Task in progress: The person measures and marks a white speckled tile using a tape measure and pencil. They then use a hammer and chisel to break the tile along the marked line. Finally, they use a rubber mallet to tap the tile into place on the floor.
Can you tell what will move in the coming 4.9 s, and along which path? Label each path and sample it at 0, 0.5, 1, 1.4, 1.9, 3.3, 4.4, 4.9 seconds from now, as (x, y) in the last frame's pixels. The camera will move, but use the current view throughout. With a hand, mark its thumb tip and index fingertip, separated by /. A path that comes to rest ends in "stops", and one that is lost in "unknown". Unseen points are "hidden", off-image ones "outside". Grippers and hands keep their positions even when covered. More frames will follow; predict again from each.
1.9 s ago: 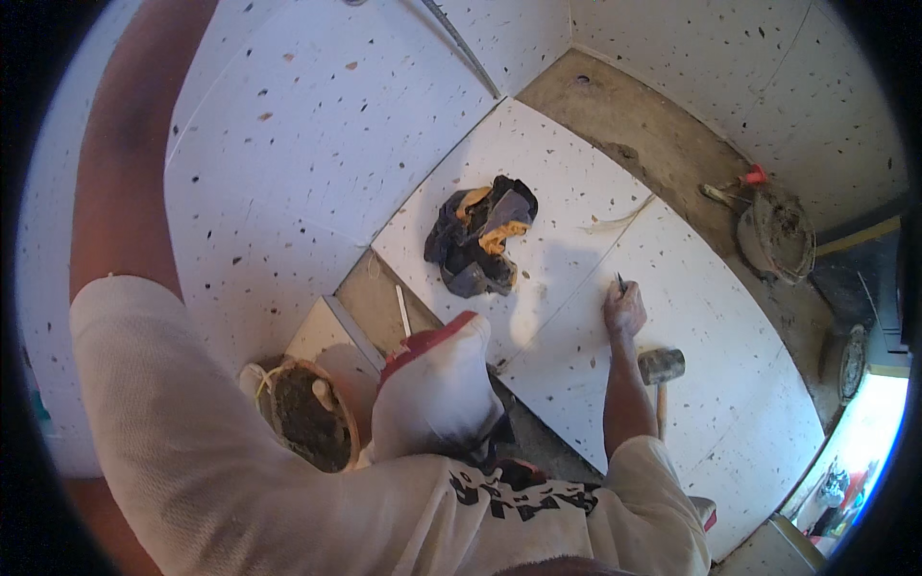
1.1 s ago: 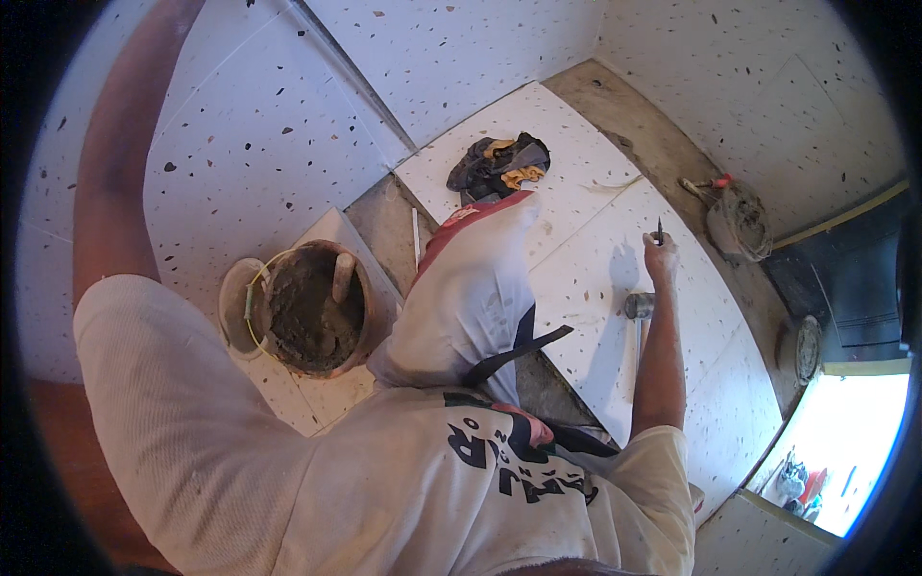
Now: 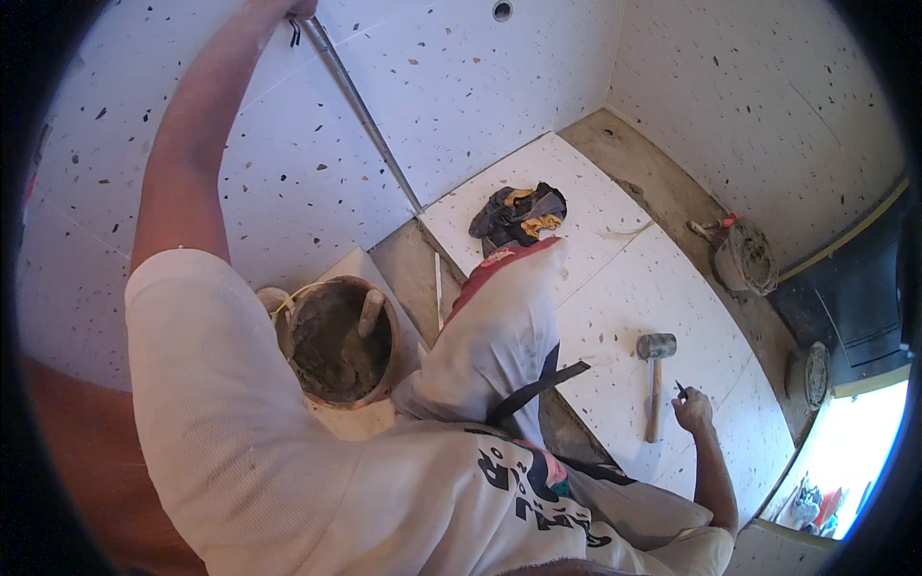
black pencil: (681, 390) (690, 388) (688, 390) (688, 393) (689, 391) (695, 382) (737, 522) outside
tape measure: (353, 98) (355, 93) (355, 95) (357, 95) (411, 114) hidden (652, 304) (621, 302)
left hand: (304, 8)/(299, 6) (307, 1)/outside outside outside (328, 14)/(314, 2) (529, 267)/(519, 275) (666, 325)/(667, 314) (630, 327)/(637, 315)
right hand: (676, 403)/(684, 399) (685, 401)/(691, 399) (683, 403)/(690, 400) (683, 404)/(689, 402) (685, 401)/(690, 399) (693, 401)/(692, 399) (724, 523)/(721, 528) outside

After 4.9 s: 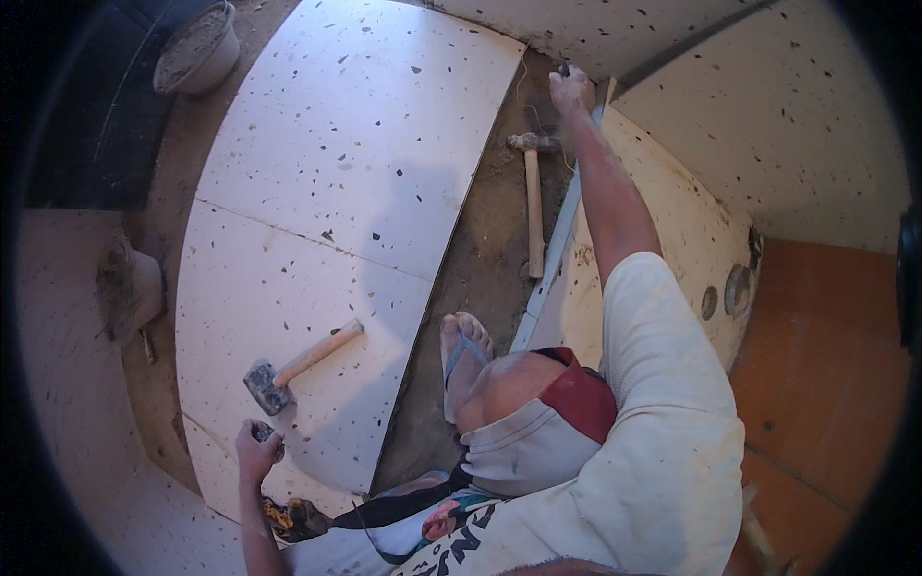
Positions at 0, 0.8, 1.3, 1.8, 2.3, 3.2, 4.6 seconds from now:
black pencil: (563, 66) (540, 32) (584, 48) (520, 44) (147, 350) hidden hidden
tape measure: (265, 436) (263, 431) (257, 416) (290, 426) (297, 428) (309, 433) (309, 433)
small spool of string: hidden hidden (578, 68) (498, 68) (209, 318) hidden (416, 572)
long metal nail: hidden hidden hidden (429, 92) outside outside hidden
left hand: (277, 437)/(263, 434) (280, 442)/(264, 437) (271, 425)/(258, 425) (274, 420)/(264, 423) (219, 438)/(205, 403) outside unknown
right hand: (554, 75)/(565, 74) (536, 40)/(551, 43) (572, 55)/(585, 63) (495, 65)/(491, 70) (185, 394)/(196, 370) unknown

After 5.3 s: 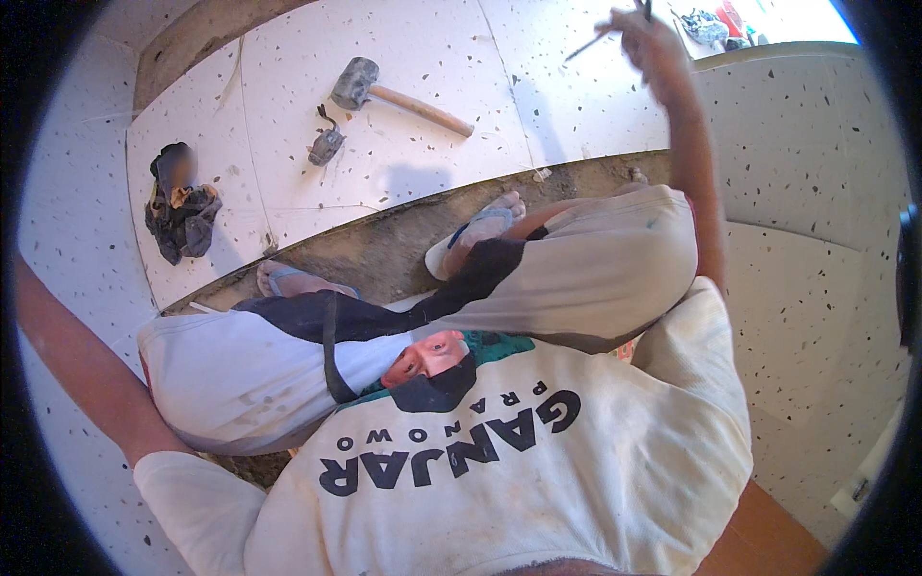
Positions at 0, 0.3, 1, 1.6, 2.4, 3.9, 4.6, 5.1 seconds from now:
black pencil: (645, 9) (575, 118) (581, 126) (553, 164) outside outside outside outside
small spool of string: (542, 176) (542, 176) (542, 176) (511, 83) outside outside hidden hidden
long metal nail: (583, 49) (561, 151) (506, 107) stops
right hand: (613, 18)/(605, 26) (556, 121)/(561, 134) (557, 123)/(561, 130) (540, 168)/(549, 175) outside outside outside/(309, 5) (302, 8)/(312, 13)

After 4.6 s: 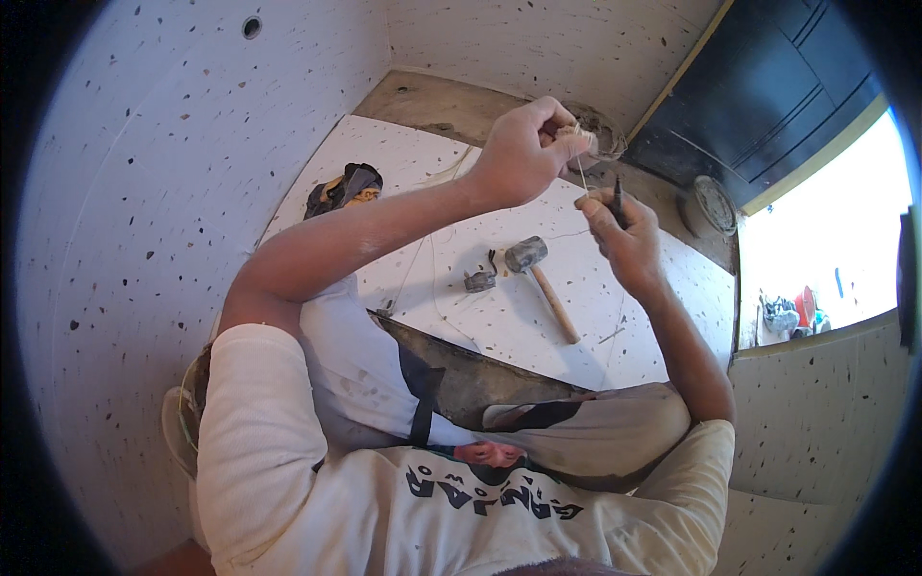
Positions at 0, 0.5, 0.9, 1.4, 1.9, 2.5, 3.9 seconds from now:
black pencil: (617, 200) (613, 209) (620, 210) (615, 210) (613, 212) (613, 212) (634, 193)
small spool of string: (581, 141) (580, 154) (604, 173) (572, 164) (589, 151) (559, 155) (585, 198)
left hand: (592, 152)/(579, 151) (588, 167)/(575, 157) (605, 177)/(596, 179) (581, 171)/(565, 162) (589, 148)/(581, 155) (570, 164)/(558, 158) (582, 198)/(572, 190)

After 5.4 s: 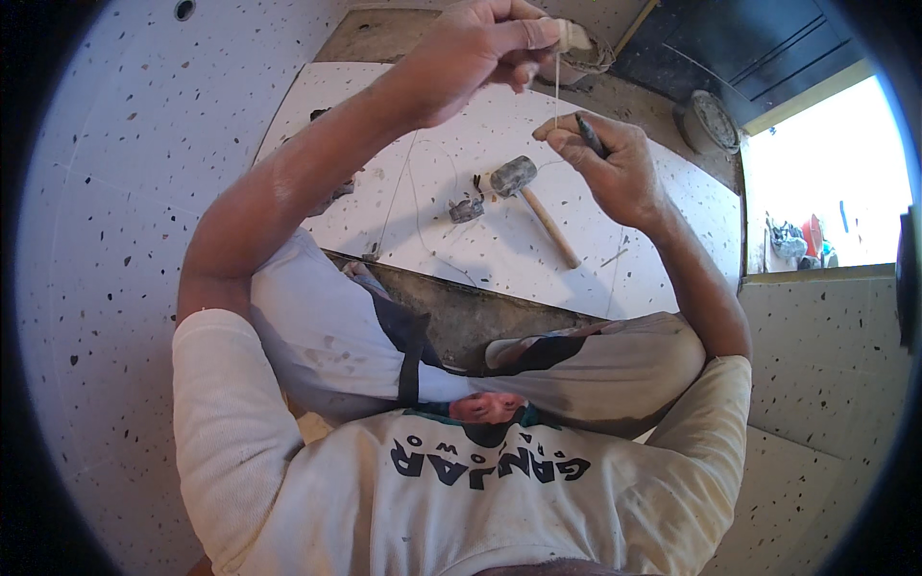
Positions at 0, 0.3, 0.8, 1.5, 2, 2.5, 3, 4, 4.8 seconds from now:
black pencil: (591, 137) (623, 125) (611, 123) (623, 122) (618, 117) (639, 115) (637, 118) (614, 126) (616, 126)
small spool of string: (568, 36) (596, 109) (592, 126) (546, 72) (597, 74) (582, 151) (548, 118) (532, 70) (584, 117)
left hand: (564, 45)/(556, 54) (578, 100)/(572, 105) (577, 121)/(566, 120) (558, 89)/(540, 80) (587, 65)/(577, 69) (580, 149)/(566, 138) (559, 128)/(547, 113) (540, 76)/(525, 70) (566, 100)/(563, 111)
right hand: (561, 134)/(552, 128) (581, 126)/(572, 119) (574, 128)/(569, 125) (588, 124)/(576, 123) (581, 125)/(569, 135) (596, 120)/(591, 124) (591, 121)/(584, 127) (571, 126)/(565, 127) (572, 126)/(565, 127)

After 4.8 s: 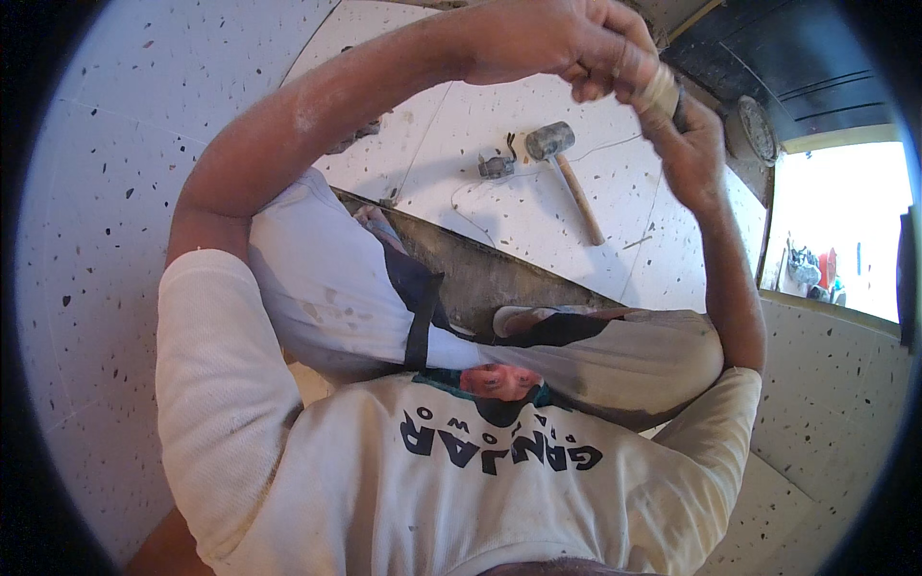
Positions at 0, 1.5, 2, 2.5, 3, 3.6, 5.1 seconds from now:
black pencil: (680, 109) (668, 105) (662, 99) (664, 96) (651, 98) (657, 95) (430, 74)
small spool of string: (658, 92) (590, 71) (594, 77) (619, 61) (638, 21) (611, 43) (360, 82)
left hand: (645, 71)/(635, 81) (605, 78)/(588, 67) (605, 85)/(586, 76) (616, 59)/(601, 56) (629, 19)/(621, 32) (612, 31)/(598, 33) (364, 81)/(360, 79)
right hand: (636, 99)/(626, 99) (628, 98)/(621, 101) (628, 94)/(619, 97) (624, 95)/(615, 95) (619, 95)/(610, 95) (613, 100)/(601, 94) (404, 95)/(414, 86)

